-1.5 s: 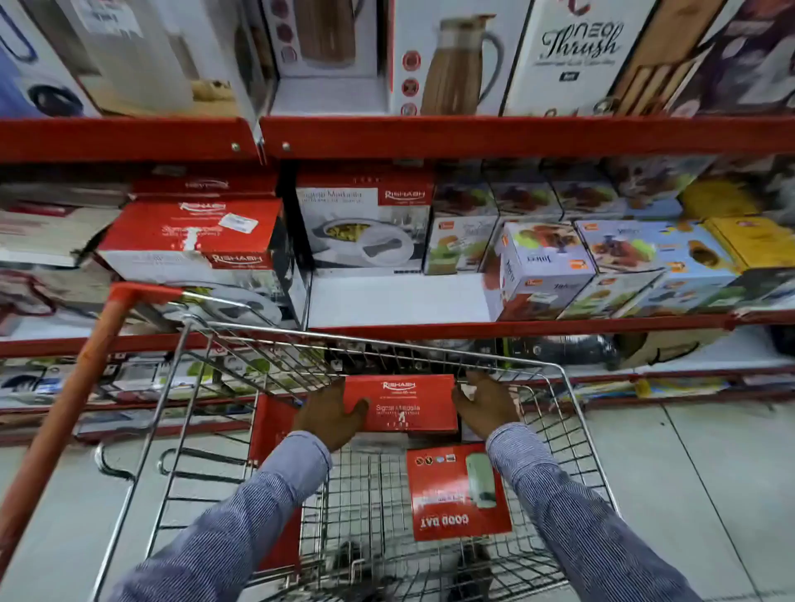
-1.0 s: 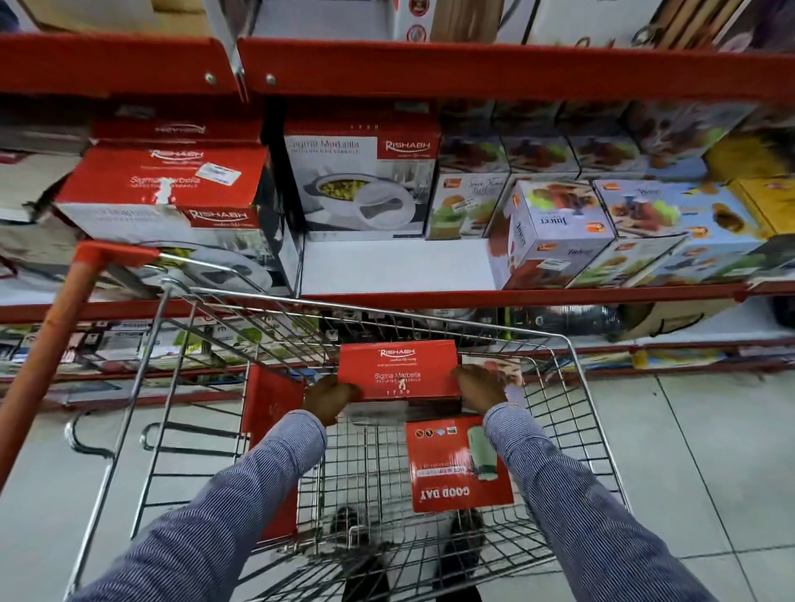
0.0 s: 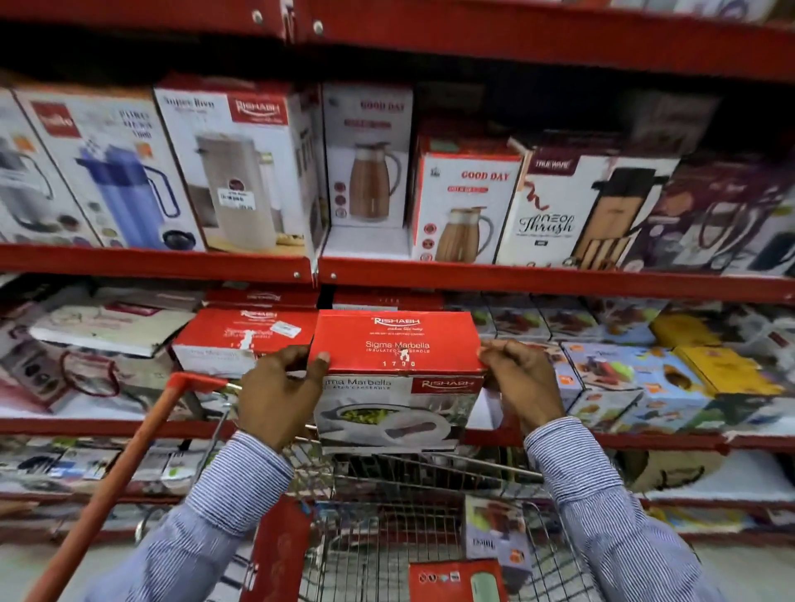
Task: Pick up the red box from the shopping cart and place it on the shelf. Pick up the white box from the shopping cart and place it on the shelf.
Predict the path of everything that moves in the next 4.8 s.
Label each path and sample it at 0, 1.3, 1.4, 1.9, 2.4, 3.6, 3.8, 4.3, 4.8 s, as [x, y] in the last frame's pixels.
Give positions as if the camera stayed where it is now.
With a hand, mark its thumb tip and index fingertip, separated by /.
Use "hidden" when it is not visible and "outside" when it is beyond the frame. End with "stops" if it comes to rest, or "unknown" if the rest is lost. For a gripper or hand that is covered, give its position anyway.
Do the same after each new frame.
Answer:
red Rishabh casserole box: [395, 376] [385, 364] stops
white juicer box: [497, 536] [497, 536] [497, 536] [497, 536] [503, 530] [506, 404] [499, 395] [486, 387] [481, 379]
left hand: [329, 350]/[320, 354] [353, 376]/[324, 355] [363, 393]/[334, 365] [467, 504]/[452, 463] [493, 541]/[488, 549] [489, 412]/[480, 399] [480, 418]/[468, 382] [464, 417]/[460, 379] [460, 398]/[455, 379]
right hand: [481, 353]/[474, 347] [450, 362]/[449, 348] [454, 375]/[455, 359] [540, 505]/[532, 501] [530, 538]/[523, 548] [542, 413]/[544, 398] [534, 413]/[535, 392] [521, 403]/[518, 383] [517, 388]/[517, 369]

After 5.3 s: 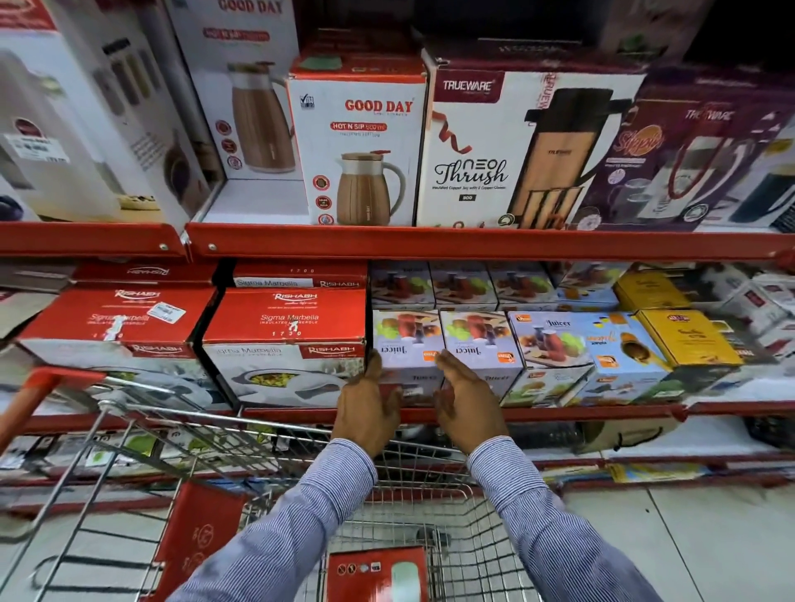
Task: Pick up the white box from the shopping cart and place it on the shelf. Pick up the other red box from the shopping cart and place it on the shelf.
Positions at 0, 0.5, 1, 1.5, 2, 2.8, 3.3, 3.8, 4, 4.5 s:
red-topped Good Day flask box: [376, 577] [376, 577] outside [343, 560] [187, 396] [58, 38] [148, 74] [187, 96] [196, 101] [202, 107]
left hand: [390, 387]/[376, 351] [366, 531]/[334, 495] [359, 563]/[352, 588] [290, 519]/[305, 521] [89, 342]/[53, 259] outside [52, 27]/outside [114, 30]/outside [150, 70]/[104, 8] [176, 121]/[81, 25]
right hand: [442, 396]/[437, 353] [433, 518]/[447, 488] [430, 578]/[422, 596] [427, 497]/[405, 511] [326, 293]/[319, 268] outside [197, 13]/outside outside [227, 12]/[270, 9] [223, 19]/[262, 51]

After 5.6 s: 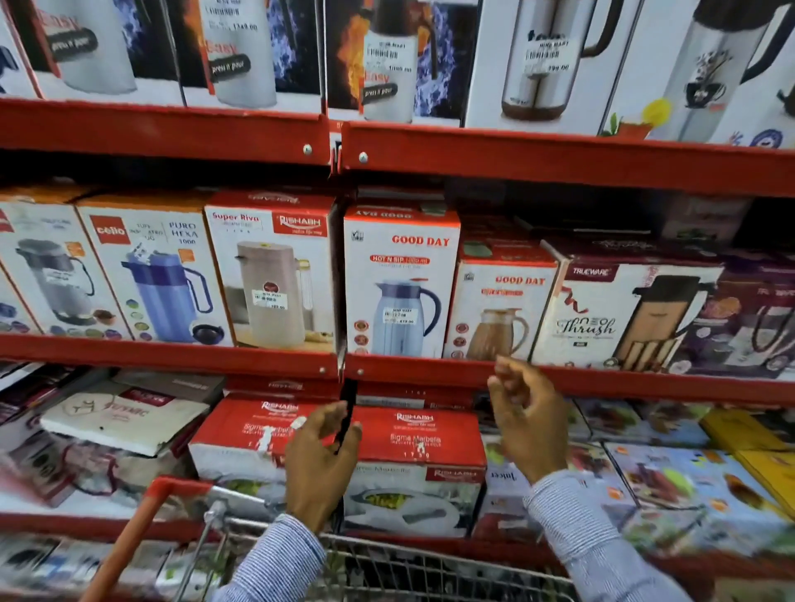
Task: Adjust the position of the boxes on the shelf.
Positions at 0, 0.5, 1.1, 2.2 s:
left hand: [357, 427]/[347, 406] [374, 488]/[348, 463] [376, 485]/[343, 463] [510, 526]/[502, 512]
right hand: [492, 378]/[497, 361] [484, 486]/[478, 467] [492, 495]/[483, 467] [532, 507]/[521, 437]

